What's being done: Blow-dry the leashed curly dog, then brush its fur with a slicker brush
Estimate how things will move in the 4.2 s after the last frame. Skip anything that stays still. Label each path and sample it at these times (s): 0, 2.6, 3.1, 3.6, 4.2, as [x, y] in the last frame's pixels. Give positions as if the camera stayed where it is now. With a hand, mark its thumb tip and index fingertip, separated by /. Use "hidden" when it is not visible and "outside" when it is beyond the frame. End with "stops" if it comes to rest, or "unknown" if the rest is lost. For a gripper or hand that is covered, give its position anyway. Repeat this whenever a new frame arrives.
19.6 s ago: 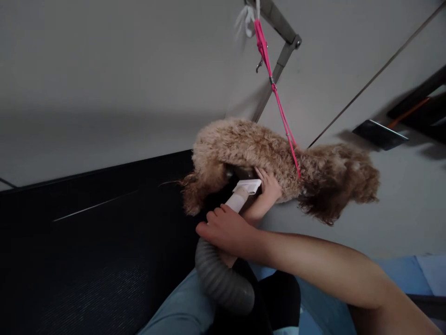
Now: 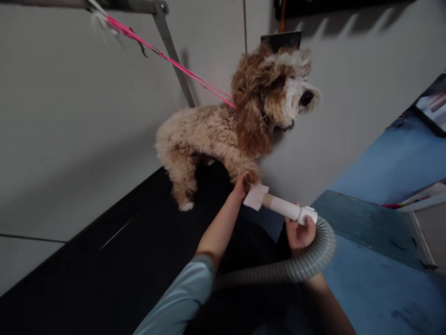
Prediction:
grey ribbed dryer hose with white nozzle: [301, 214] [209, 232] [227, 222] [266, 215] [298, 209]
right hand: [306, 214]/[304, 208] [206, 233]/[204, 228] [225, 233]/[219, 223] unknown

